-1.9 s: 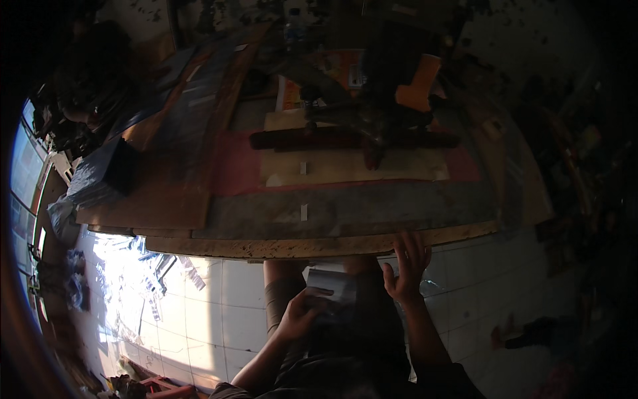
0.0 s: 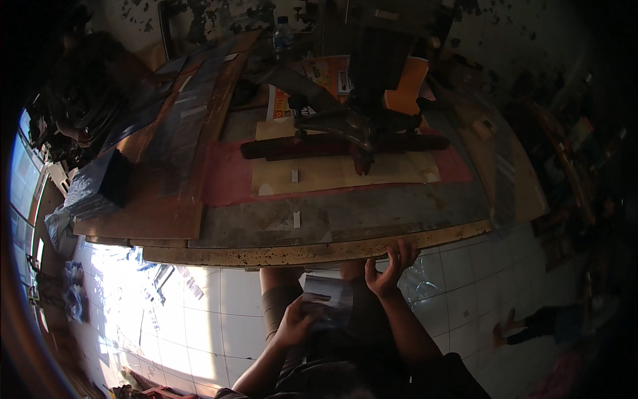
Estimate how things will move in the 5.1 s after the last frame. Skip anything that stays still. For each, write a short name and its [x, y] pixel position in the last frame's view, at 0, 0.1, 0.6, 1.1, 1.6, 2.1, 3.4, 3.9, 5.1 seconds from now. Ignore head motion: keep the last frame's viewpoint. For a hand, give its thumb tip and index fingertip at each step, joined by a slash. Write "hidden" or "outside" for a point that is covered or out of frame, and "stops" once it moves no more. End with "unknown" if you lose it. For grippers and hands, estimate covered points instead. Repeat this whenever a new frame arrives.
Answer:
clear plastic sheet: [324, 207] [324, 207] [324, 207] [324, 207] [331, 192] [330, 195] [328, 203] stops
right hand: [369, 260]/[390, 247] [369, 260]/[390, 247] [372, 261]/[389, 247] [339, 200]/[343, 176] [324, 146]/[329, 132] [330, 162]/[331, 151] [330, 196]/[331, 170] [329, 197]/[330, 170] [327, 206]/[330, 174]

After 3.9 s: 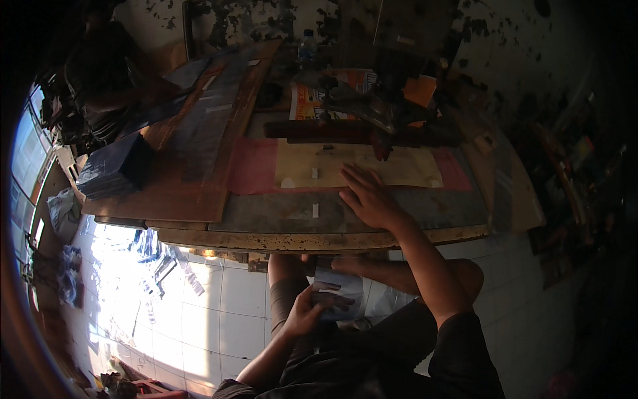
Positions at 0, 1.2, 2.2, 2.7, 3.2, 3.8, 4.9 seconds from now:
stack of clear plastic sheets: [338, 294] [333, 291] [328, 267] [335, 263] [336, 260] [341, 260] [350, 296]
left hand: [329, 301]/[333, 290] [324, 301]/[327, 288] [317, 263]/[315, 248] [325, 262]/[321, 248] [327, 257]/[323, 249] [331, 252]/[326, 238] [335, 310]/[339, 289]
right hand: [343, 195]/[345, 171] [341, 202]/[345, 174] [367, 261]/[382, 249] [366, 262]/[379, 254] [359, 265]/[372, 261] [379, 257]/[386, 246] [360, 199]/[359, 189]

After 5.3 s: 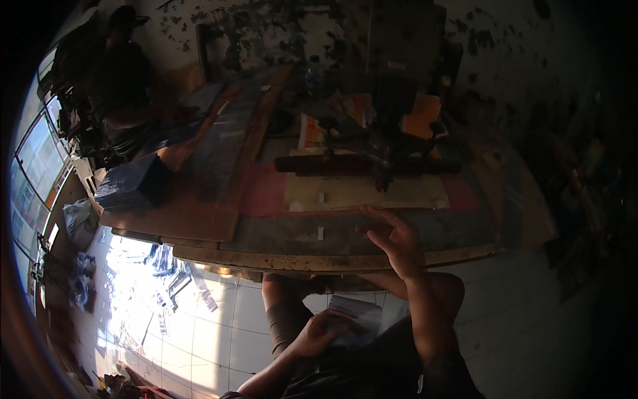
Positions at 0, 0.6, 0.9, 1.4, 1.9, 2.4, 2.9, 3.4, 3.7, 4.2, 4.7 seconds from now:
stack of clear plastic sheets: [354, 319] [366, 311] [366, 308] [367, 309] [363, 305] [357, 291] [366, 307] [369, 341] [362, 343] [385, 329] [386, 326]
clear plastic sheet: [349, 223] [407, 167] [411, 146] [421, 112] [429, 138] [362, 342] hidden hidden hidden hidden hidden
clear plastic sheet: hidden hidden hidden hidden hidden hidden hidden [399, 325] [435, 319] [432, 269] [431, 263]
left hand: [344, 328]/[349, 317] [360, 311]/[365, 304] [359, 309]/[365, 301] [359, 306]/[364, 298] [357, 302]/[362, 293] [349, 288]/[351, 278] [358, 319]/[361, 305] [346, 373]/[360, 367] [342, 365]/[351, 361] [360, 348]/[370, 339] [361, 348]/[369, 338]
right hand: [369, 231]/[368, 206] [424, 191]/[431, 152] [436, 172]/[433, 137] [499, 125]/[428, 123] [520, 159]/[441, 153] [376, 335]/[369, 340] [394, 310]/[384, 311] [426, 295]/[423, 287] [502, 293]/[521, 286] [456, 235]/[468, 218] [455, 212]/[464, 201]

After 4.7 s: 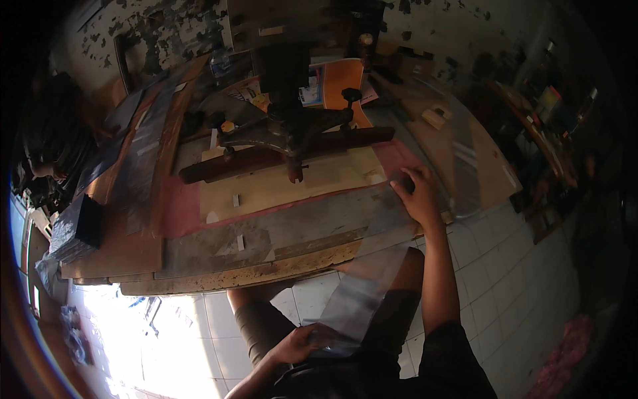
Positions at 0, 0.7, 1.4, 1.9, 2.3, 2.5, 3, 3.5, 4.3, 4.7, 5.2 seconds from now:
stack of clear plastic sheets: [344, 319] [342, 323] [313, 314] [299, 293] [299, 296] [303, 308] [303, 311] [295, 313] stops
clear plastic sheet: [379, 244] [380, 249] [338, 297] hidden hidden hidden [273, 226] stops
left hand: [324, 346]/[330, 334] [324, 352]/[331, 340] [304, 334]/[310, 321] [291, 293]/[291, 283] [291, 301]/[293, 288] [293, 309]/[299, 299] [296, 319]/[300, 307] [288, 324]/[293, 310] stops
right hand: [396, 184]/[405, 170] [402, 194]/[403, 192] [333, 281]/[334, 279] outside outside [285, 260]/[271, 249] [278, 225]/[278, 202] [266, 223]/[266, 194] unknown

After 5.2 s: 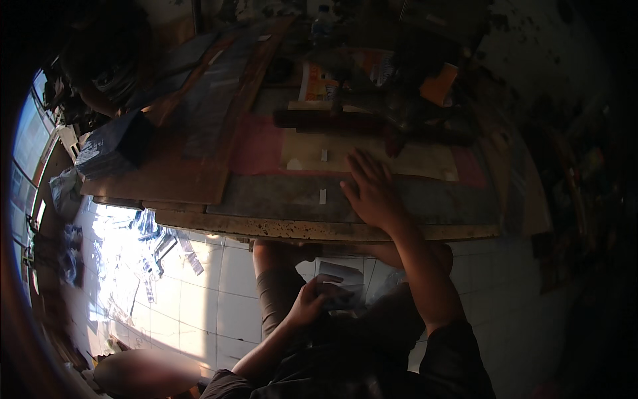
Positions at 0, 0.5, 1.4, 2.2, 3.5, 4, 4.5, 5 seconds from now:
clear plastic sheet: [348, 190] [348, 190] [350, 188] [350, 188] [350, 188] [350, 188] [357, 181] [360, 179]

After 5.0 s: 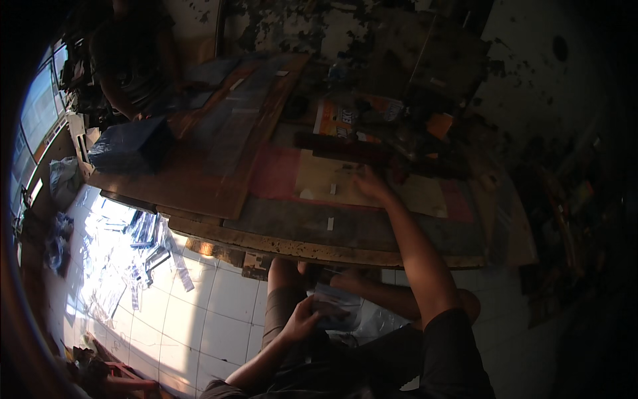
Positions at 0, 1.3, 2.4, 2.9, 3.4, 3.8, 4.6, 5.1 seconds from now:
clear plastic sheet: [358, 213] [352, 219] [349, 221] stops
right hand: [353, 173]/[356, 163] [358, 223]/[362, 203] [357, 224]/[362, 201] [357, 225]/[363, 200] [378, 272]/[386, 251] [383, 276]/[407, 270] stops

